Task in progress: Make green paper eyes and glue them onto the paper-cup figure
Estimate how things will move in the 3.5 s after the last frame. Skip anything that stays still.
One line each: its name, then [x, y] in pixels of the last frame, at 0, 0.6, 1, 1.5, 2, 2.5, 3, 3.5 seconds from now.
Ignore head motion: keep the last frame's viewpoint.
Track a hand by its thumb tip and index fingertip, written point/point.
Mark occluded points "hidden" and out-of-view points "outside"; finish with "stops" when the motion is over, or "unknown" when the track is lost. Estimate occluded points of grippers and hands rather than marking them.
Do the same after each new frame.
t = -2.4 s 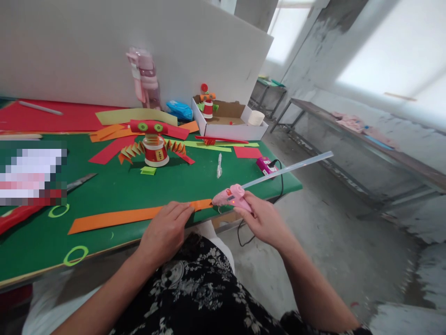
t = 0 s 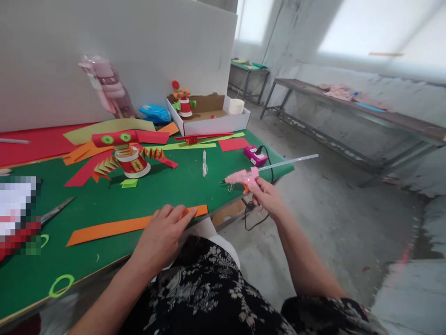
pink hot glue gun: [246, 179] [250, 179] [241, 168] [233, 169] stops
long orange paper strip: [141, 223] [143, 223] [146, 223] [132, 230] [137, 230] [150, 226] [142, 237] [63, 278]
left hand: [173, 224]/[195, 210] [186, 224]/[205, 209] [149, 230]/[162, 205] [129, 252]/[121, 226] [97, 267]/[93, 238] [145, 249]/[130, 222] [75, 275]/[92, 268] outside
right hand: [246, 183]/[248, 187] [250, 184]/[250, 187] [238, 169]/[242, 180] [163, 239]/[164, 204] [181, 246]/[175, 213] [145, 270]/[137, 229] [174, 231]/[160, 226] [2, 266]/[61, 248]

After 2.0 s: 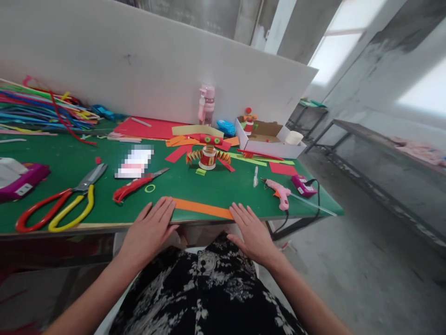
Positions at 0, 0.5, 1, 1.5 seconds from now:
left hand: [174, 222]/[174, 202] [199, 226]/[195, 201] [168, 219]/[173, 220] [186, 155]/[182, 165]
right hand: [226, 236]/[227, 208] [200, 240]/[201, 207] [224, 221]/[215, 213] [194, 192]/[191, 197]

